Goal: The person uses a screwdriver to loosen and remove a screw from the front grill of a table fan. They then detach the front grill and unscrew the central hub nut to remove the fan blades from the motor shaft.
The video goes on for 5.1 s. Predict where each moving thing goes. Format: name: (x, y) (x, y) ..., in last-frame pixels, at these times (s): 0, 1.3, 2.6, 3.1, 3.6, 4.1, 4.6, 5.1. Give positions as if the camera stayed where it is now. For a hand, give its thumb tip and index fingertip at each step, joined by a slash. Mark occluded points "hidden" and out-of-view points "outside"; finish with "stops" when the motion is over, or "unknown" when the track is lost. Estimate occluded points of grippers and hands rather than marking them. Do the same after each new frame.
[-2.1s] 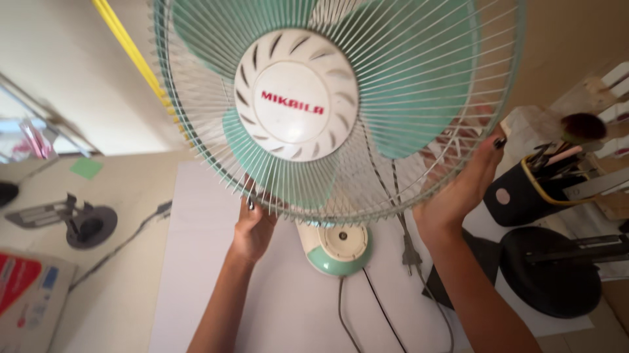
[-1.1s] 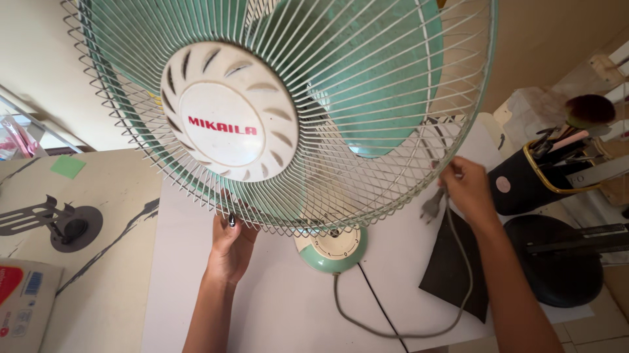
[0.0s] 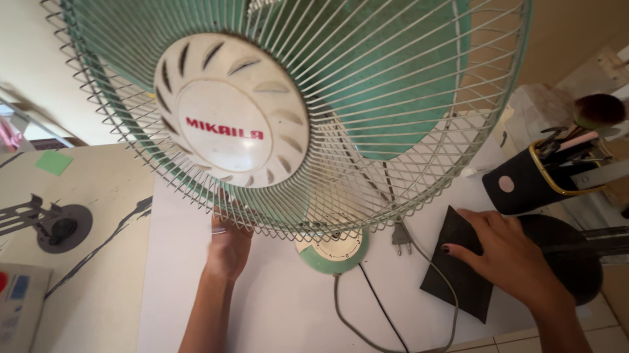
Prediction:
green and white table fan: (290, 113) (311, 117) stops
black tool pouch: (460, 265) (449, 180) (412, 198) (430, 202) (424, 209) (438, 217) (442, 215) (443, 223)
left hand: (220, 226)/(231, 182) (433, 227)/(437, 201) (404, 222)/(410, 183) (403, 227)/(410, 182) (403, 232)/(412, 181) (404, 234)/(412, 177) (403, 234)/(408, 171) (406, 234)/(417, 176)
right hand: (448, 248)/(460, 211) (452, 186)/(458, 168) (461, 187)/(467, 169) (418, 231)/(404, 221) (406, 232)/(392, 224) (405, 231)/(403, 221) (526, 193)/(532, 193) (548, 194)/(554, 191)

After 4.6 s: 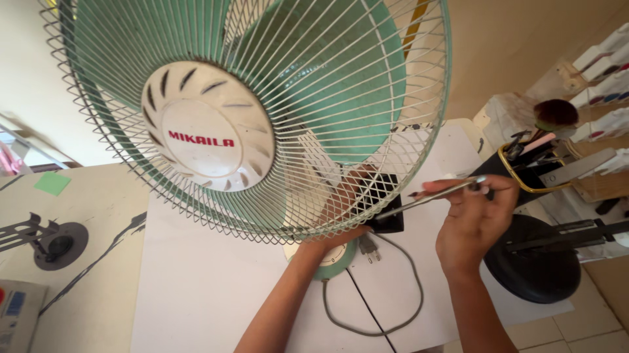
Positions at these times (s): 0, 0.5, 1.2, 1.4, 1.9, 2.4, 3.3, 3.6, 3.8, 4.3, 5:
black tool pouch: (378, 203) (379, 210) (379, 212) (378, 213) (377, 215) (383, 216) (382, 204) (381, 206) (380, 204) (380, 202) (384, 199)
black-handled screwdriver: hidden hidden hidden hidden (382, 228) (400, 213) (440, 202) (492, 210) (489, 214) (409, 198) (407, 207)
thin metal screwdriver shaft: (429, 199) (439, 197) (447, 209) (449, 206) hidden hidden (426, 213) (444, 205) (437, 202) hidden hidden
left hand: (373, 231)/(372, 171) (376, 231)/(380, 174) (378, 231)/(380, 177) (378, 230)/(379, 177) (379, 230)/(381, 180) (377, 225)/(383, 179) (377, 227)/(381, 175) stops
right hand: (472, 183)/(478, 183) (492, 183)/(497, 179) (491, 200)/(495, 195) (488, 188)/(486, 185) (410, 235)/(398, 220) (426, 216)/(423, 200) (467, 174)/(450, 174) (531, 165)/(497, 165) (538, 165)/(493, 168) (397, 193)/(400, 181) (413, 176)/(399, 162)

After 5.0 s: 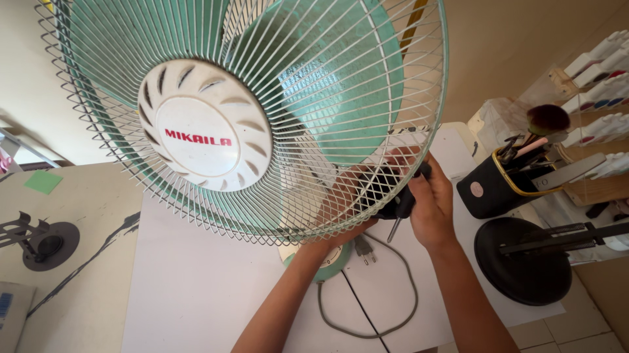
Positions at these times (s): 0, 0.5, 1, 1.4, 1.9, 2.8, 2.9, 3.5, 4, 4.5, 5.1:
green and white table fan: (255, 118) (255, 118) (255, 118) (255, 118) (243, 99) (245, 144) (243, 149) (228, 160) (221, 151) (222, 151) (227, 153)
black tool pouch: (383, 196) (381, 195) (402, 199) (390, 159) stops
black-handled screwdriver: (406, 204) (436, 194) (450, 225) (464, 211) (414, 188) (349, 29) (335, 36) (298, 33) (284, 22) (307, 43) (427, 106)
left hand: (379, 221)/(376, 171) (381, 220)/(375, 169) (387, 255)/(379, 187) (229, 261)/(246, 257) (51, 158)/(126, 106) (186, 217)/(207, 199) (191, 222)/(210, 204) (178, 262)/(206, 253) (226, 310)/(253, 312) (254, 262)/(300, 199) (268, 249)/(295, 203)
right hand: (412, 173)/(397, 160) (498, 150)/(476, 158) (432, 203)/(442, 198) (452, 211)/(460, 205) (424, 150)/(426, 157) (306, 14)/(336, 20) (305, 25)/(326, 29) (274, 33)/(292, 33) (253, 26)/(281, 27) (258, 43)/(291, 50) (465, 59)/(462, 66)

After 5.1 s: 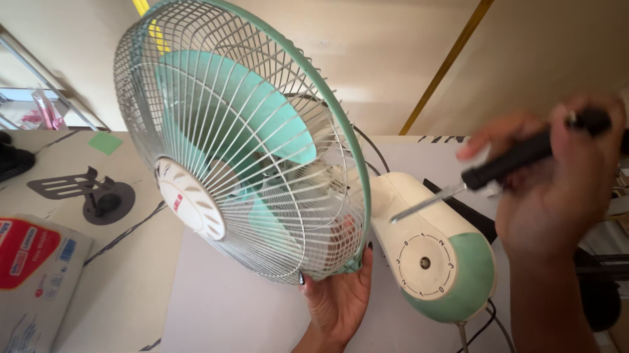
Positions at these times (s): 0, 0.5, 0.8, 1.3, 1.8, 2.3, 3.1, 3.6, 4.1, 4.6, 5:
black-handled screwdriver: (501, 167) (466, 243) (455, 236) (435, 238) (425, 241) (419, 228) (413, 217) (419, 230) (412, 220) (417, 226) (415, 228)
left hand: (311, 274)/(338, 224) (312, 275)/(344, 234) (314, 277)/(346, 235) (315, 276)/(347, 232) (313, 275)/(347, 232) (315, 280)/(347, 227) (317, 274)/(346, 220) stops
right hand: (558, 128)/(552, 132) (481, 239)/(512, 210) (468, 233)/(496, 202) (448, 246)/(445, 200) (421, 249)/(434, 212) (440, 223)/(418, 206) (419, 215)/(416, 179) (450, 248)/(433, 212) (434, 220)/(427, 182) (425, 226)/(426, 182) (418, 231)/(419, 181)

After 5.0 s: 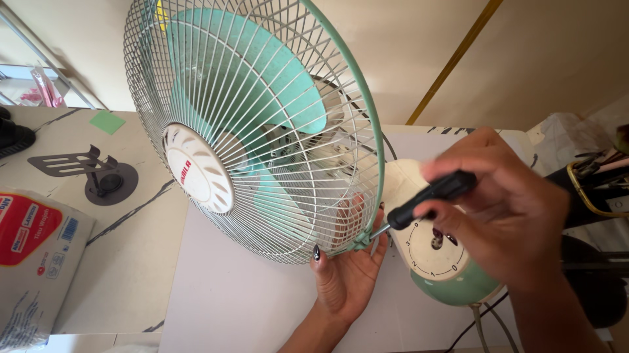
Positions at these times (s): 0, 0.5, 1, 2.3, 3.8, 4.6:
black-handled screwdriver: (423, 202) (424, 201) (427, 200) (420, 198) (426, 201) (430, 217)
left hand: (322, 252)/(351, 202) (323, 253)/(351, 203) (322, 251)/(352, 202) (321, 250)/(348, 202) (314, 247)/(337, 201) (321, 257)/(348, 207)
right hand: (425, 206)/(428, 156) (445, 192)/(433, 161) (448, 205)/(443, 155) (463, 187)/(456, 154) (464, 185)/(463, 159) (475, 205)/(480, 181)

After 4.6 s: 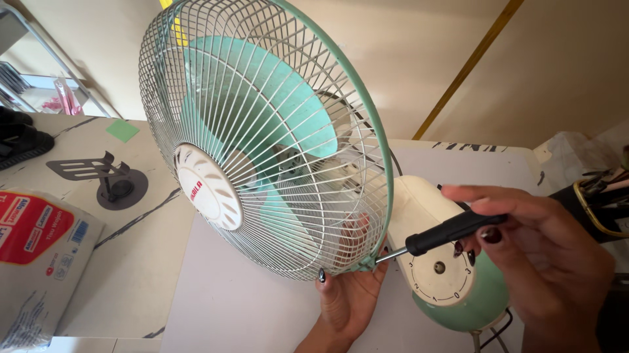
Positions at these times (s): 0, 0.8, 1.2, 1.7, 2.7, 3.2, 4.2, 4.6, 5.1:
black-handled screwdriver: (438, 235) (437, 224) (436, 224) (437, 227) (431, 221) (438, 229) (429, 252) (435, 240) (434, 233)
left hand: (326, 271)/(355, 221) (327, 268)/(355, 220) (328, 267)/(356, 221) (325, 266)/(355, 224) (325, 266)/(354, 219) (326, 264)/(356, 222) (324, 264)/(342, 217) stops
right hand: (485, 226)/(491, 201) (483, 211)/(482, 185) (480, 210)/(479, 185) (478, 214)/(489, 180) (469, 214)/(469, 188) (469, 229)/(482, 197) (464, 264)/(464, 221) (477, 240)/(481, 202) (473, 228)/(479, 191)

